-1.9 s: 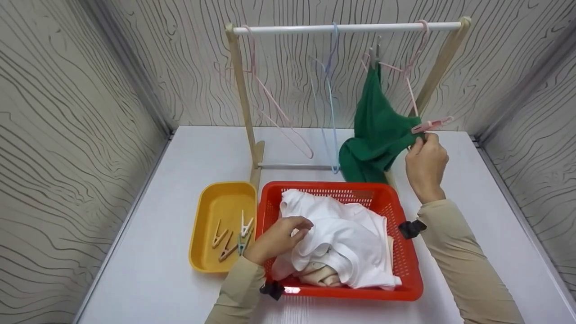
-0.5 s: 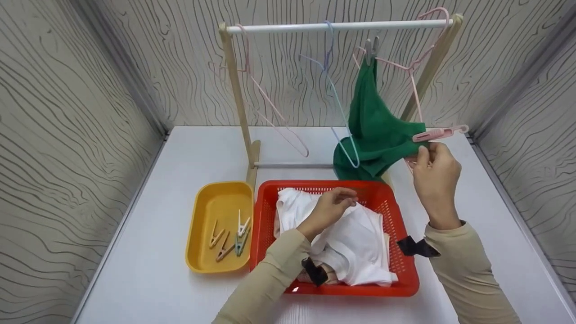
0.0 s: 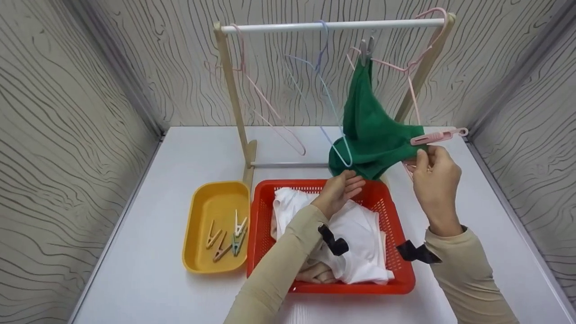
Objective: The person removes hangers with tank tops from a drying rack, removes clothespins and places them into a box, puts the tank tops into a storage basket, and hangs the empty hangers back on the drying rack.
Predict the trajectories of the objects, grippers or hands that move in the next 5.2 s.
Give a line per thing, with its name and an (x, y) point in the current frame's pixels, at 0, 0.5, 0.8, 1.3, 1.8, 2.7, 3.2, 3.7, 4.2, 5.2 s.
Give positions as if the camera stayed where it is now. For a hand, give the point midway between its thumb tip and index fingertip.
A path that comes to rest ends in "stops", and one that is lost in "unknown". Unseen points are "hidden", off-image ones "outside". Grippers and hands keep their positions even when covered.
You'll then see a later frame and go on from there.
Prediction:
pink plastic hanger: (407, 71) (411, 76) (418, 77) (425, 80) (422, 88) (400, 120) (405, 118) (407, 118) (402, 118) (411, 116)
green tank top: (372, 133) (373, 137) (374, 138) (380, 144) (384, 151) (374, 182) stops
gray clothespin: (365, 50) (366, 52) (369, 51) (379, 55) (380, 66) (360, 104) (366, 103) (367, 103) (361, 103) (369, 100)
pink clothespin: (435, 138) (440, 146) (447, 149) (452, 153) (447, 155) (433, 173) (437, 173) (440, 174) (439, 172) (446, 172)
left hand: (363, 180) (362, 173) (356, 172) (358, 169) (364, 169) (369, 227) (349, 207) (337, 182) (343, 184) (340, 175)
right hand: (427, 156) (431, 166) (436, 169) (443, 171) (442, 174) (430, 193) (435, 193) (437, 194) (435, 193) (443, 192)

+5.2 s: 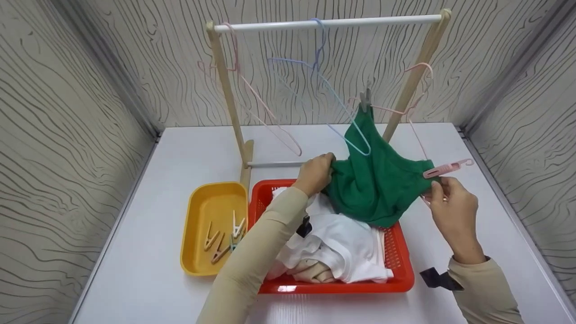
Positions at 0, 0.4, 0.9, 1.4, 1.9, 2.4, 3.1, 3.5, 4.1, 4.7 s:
pink plastic hanger: (408, 113) (411, 110) (408, 113) (411, 116) (408, 123) (415, 126) (421, 139) (430, 146) (409, 152) (371, 168)
green tank top: (375, 179) (381, 171) (375, 179) (375, 180) (372, 185) (373, 186) (373, 190) (374, 193) (368, 197) (350, 201)
gray clothespin: (365, 98) (370, 92) (366, 94) (364, 98) (353, 104) (351, 105) (342, 118) (345, 124) (319, 139) (285, 171)
pink clothespin: (444, 169) (446, 167) (446, 170) (452, 174) (456, 179) (464, 184) (477, 192) (488, 196) (470, 191) (437, 191)
left hand: (338, 174) (347, 165) (353, 191) (348, 219) (352, 223) (349, 219) (337, 199) (316, 188) (286, 178) (258, 174)
right hand: (441, 189) (444, 186) (443, 189) (446, 193) (451, 196) (460, 201) (471, 207) (479, 211) (463, 209) (436, 208)

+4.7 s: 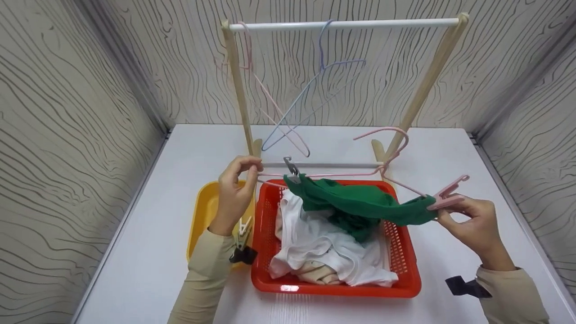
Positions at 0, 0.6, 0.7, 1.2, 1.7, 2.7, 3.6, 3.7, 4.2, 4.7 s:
pink plastic hanger: (380, 171) (369, 167) (366, 167) (359, 168) (356, 170) (361, 168) stops
gray clothespin: (292, 171) (286, 167) (284, 167) (280, 169) (277, 172) (268, 169) (245, 165) (243, 165) (236, 172) (233, 180)
pink clothespin: (447, 197) (433, 194) (431, 194) (425, 195) stops
left hand: (266, 173) (279, 175) (281, 175) (286, 177) (286, 180) (274, 175) (253, 173) (251, 173) (248, 181) (248, 190)
right hand: (446, 215) (432, 213) (430, 214) (424, 214) stops

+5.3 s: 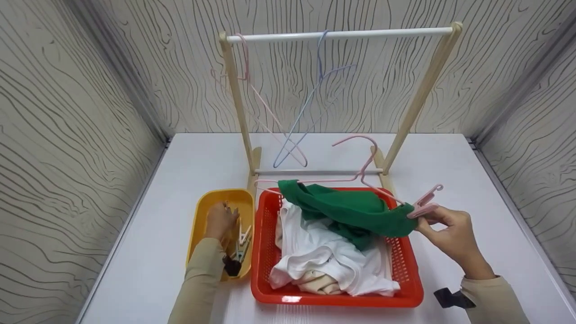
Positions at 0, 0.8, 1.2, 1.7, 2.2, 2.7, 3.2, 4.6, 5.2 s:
green tank top: (347, 211) (347, 211) (348, 210) (349, 210) (348, 210) (346, 209) (348, 210) (331, 202) (329, 202)
gray clothespin: (228, 209) hidden hidden hidden hidden hidden (234, 228) stops
left hand: (243, 219) (244, 234) (244, 227) (250, 208) (254, 195) (270, 191) (312, 200) (415, 208) (428, 202)

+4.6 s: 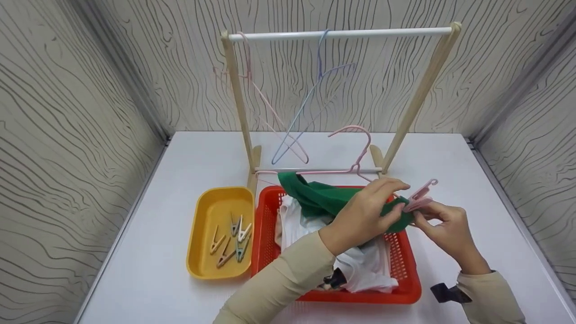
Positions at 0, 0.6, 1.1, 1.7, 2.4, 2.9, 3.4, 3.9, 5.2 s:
green tank top: (330, 200) (329, 200) (329, 199) (330, 200) (329, 200) (331, 201) (330, 199) (332, 198) (354, 208)
pink clothespin: (419, 199) (419, 194) (421, 194) (423, 197) (420, 202) (417, 202) (408, 207) (388, 207) (317, 199)
left hand: (413, 206) (426, 199) (433, 204) (433, 206) (431, 210) (435, 211) (426, 215) (406, 217) (331, 208)

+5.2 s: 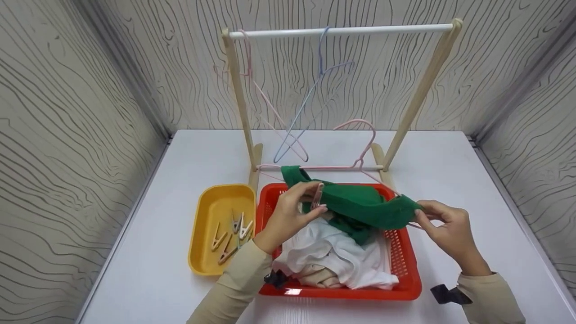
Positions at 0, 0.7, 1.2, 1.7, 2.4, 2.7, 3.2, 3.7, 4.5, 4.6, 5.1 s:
pink clothespin: (318, 196) (289, 201) (265, 200) (245, 200) (225, 200) (219, 200) (220, 206) hidden hidden hidden (214, 218)
left hand: (332, 205) (302, 208) (278, 206) (259, 205) (240, 206) (234, 206) (229, 214) (230, 219) (240, 203) (243, 201) (269, 192)

